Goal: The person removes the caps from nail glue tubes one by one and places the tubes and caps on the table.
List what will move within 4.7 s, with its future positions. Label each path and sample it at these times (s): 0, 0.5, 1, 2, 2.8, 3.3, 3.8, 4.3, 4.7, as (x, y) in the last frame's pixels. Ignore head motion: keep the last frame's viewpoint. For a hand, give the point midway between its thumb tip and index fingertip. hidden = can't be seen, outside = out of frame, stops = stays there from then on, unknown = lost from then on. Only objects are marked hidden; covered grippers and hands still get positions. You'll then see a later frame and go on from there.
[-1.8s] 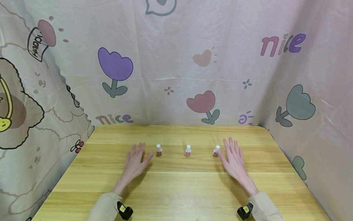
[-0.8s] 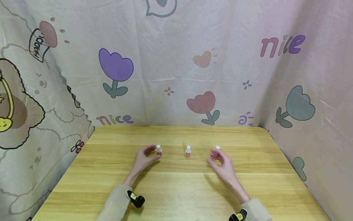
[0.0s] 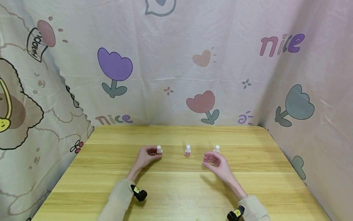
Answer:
small nail glue bottle with pink label: (159, 152) (167, 159) (173, 164) (180, 167) stops
white nail glue cap: (159, 148) (167, 154) (173, 159) (180, 163) stops
left hand: (157, 155) (165, 163) (170, 168) (177, 172) stops
right hand: (201, 161) (198, 163) (194, 166) (180, 167) (177, 167) stops

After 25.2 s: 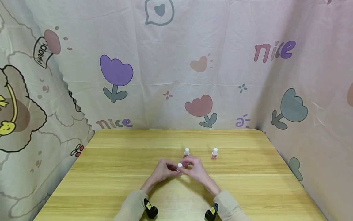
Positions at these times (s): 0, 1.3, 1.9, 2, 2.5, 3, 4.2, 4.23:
right hand: (176, 169) (175, 169) (175, 168) (175, 168) (176, 168) (175, 166) (176, 162) (176, 162)

